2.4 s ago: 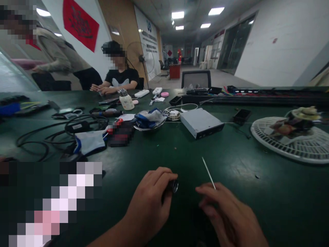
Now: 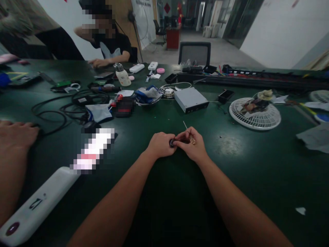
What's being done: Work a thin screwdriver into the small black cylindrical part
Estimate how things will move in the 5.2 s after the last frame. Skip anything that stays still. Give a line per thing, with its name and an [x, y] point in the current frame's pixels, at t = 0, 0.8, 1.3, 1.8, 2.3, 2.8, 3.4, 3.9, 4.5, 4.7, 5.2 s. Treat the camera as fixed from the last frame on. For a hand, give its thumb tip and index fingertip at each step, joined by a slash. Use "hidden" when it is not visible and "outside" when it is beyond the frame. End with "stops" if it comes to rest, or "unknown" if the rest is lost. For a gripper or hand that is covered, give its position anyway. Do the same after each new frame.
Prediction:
black cylindrical part: [172, 143] [166, 138] [167, 138] [168, 139] [168, 140] [169, 140] [168, 139] [168, 140] [166, 137] stops
thin screwdriver: [190, 135] [194, 127] [185, 136] [186, 138] [185, 136] [185, 138] [191, 125] [188, 131] [194, 127] [194, 128] [197, 132]
small dark round cap: hidden hidden hidden hidden hidden hidden [176, 140] [178, 140] [180, 135] stops
left hand: [176, 144]/[172, 145] [171, 136]/[168, 139] [171, 137]/[168, 139] [171, 138]/[169, 139] [172, 138]/[169, 140] [171, 140]/[169, 140] [170, 137]/[168, 139] [173, 138]/[168, 140] [171, 134]/[167, 139] [173, 135]/[172, 139] unknown
right hand: [175, 142]/[187, 138] [205, 118]/[192, 125] [183, 136]/[185, 136] [180, 139]/[182, 139] [180, 139]/[181, 138] [179, 139]/[181, 140] [192, 123]/[187, 127] [179, 140]/[182, 137] [180, 135]/[189, 131] [182, 136]/[191, 132] [182, 137]/[193, 134]

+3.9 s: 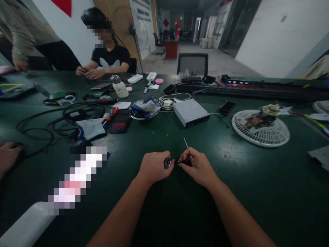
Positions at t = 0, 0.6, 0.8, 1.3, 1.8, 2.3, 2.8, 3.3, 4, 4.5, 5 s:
thin screwdriver: [190, 154] [197, 151] [198, 152] [201, 158] [200, 155] [192, 157] [191, 159] [190, 159] [188, 161] [186, 164] [189, 164]
small dark round cap: [178, 163] [181, 158] [182, 157] [180, 158] [177, 160] [175, 161] [173, 159] [173, 165] [166, 155] [168, 157] [168, 158]
right hand: [180, 165]/[183, 161] [182, 161]/[192, 155] [183, 163]/[193, 156] [184, 167]/[196, 159] [185, 166]/[196, 159] [179, 166]/[187, 166] [178, 163]/[188, 165] [177, 167]/[187, 166] [195, 152]/[181, 160] [187, 157]/[179, 163] [188, 154]/[180, 164]

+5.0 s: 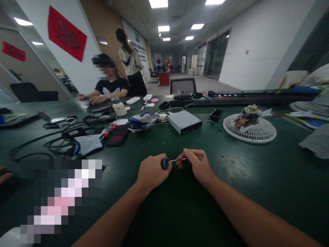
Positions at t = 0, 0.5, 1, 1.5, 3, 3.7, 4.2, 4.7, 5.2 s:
black cylindrical part: [164, 164] [165, 164] [166, 166] [165, 165] [165, 164] [167, 168] [167, 169] [168, 170] [166, 164]
left hand: [170, 162]/[166, 167] [170, 163]/[166, 168] [172, 165]/[166, 169] [168, 163]/[165, 168] [167, 162]/[164, 166] [170, 168]/[168, 167] [171, 168]/[168, 168] [170, 170]/[168, 170] [168, 162]/[165, 165]
right hand: [182, 148]/[176, 160] [182, 150]/[177, 165] [180, 151]/[175, 167] [180, 150]/[174, 163] [175, 163]/[178, 160] [171, 167]/[177, 162] [171, 168]/[178, 164] [173, 169]/[176, 163] [176, 153]/[172, 152]

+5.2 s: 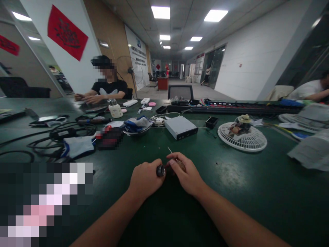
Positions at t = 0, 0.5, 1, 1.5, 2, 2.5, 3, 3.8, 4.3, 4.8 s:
thin screwdriver: [177, 160] [178, 164] [177, 168] [177, 168] [177, 168] [177, 170] [177, 168] [182, 160] [177, 164] [179, 163]
small dark round cap: [161, 171] [160, 169] [160, 169] [160, 170] [161, 171] [161, 171] [161, 171] [169, 175] [165, 169] [162, 173]
right hand: [171, 160]/[167, 158] [180, 152]/[175, 166] [175, 157]/[170, 174] [176, 155]/[171, 171] [178, 156]/[174, 173] [176, 157]/[172, 175] [175, 157]/[172, 174] [174, 156]/[172, 162] [168, 172]/[169, 169] [166, 172]/[171, 168]

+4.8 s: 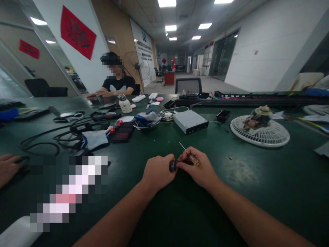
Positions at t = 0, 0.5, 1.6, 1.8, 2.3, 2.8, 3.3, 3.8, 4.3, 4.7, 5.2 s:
thin screwdriver: [191, 156] [189, 151] [189, 160] [189, 162] [187, 161] [189, 161] stops
right hand: [178, 165]/[183, 161] [191, 146]/[181, 151] [189, 149]/[181, 164] [189, 149]/[183, 166] [187, 152]/[180, 166] [190, 150]/[186, 169] [191, 151]/[186, 170] [197, 145]/[189, 168] [194, 147]/[187, 169] [191, 147]/[185, 165] [192, 147]/[186, 166]

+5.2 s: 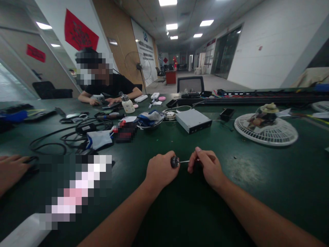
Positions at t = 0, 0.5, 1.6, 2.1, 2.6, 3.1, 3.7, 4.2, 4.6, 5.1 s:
right hand: [196, 146]/[190, 166] [196, 147]/[192, 170] [194, 147]/[191, 166] [193, 151]/[194, 171] [194, 149]/[193, 168] [192, 150]/[190, 169] [196, 148]/[195, 169] [197, 147]/[194, 166] [194, 149]/[194, 170] [193, 152]/[190, 172]

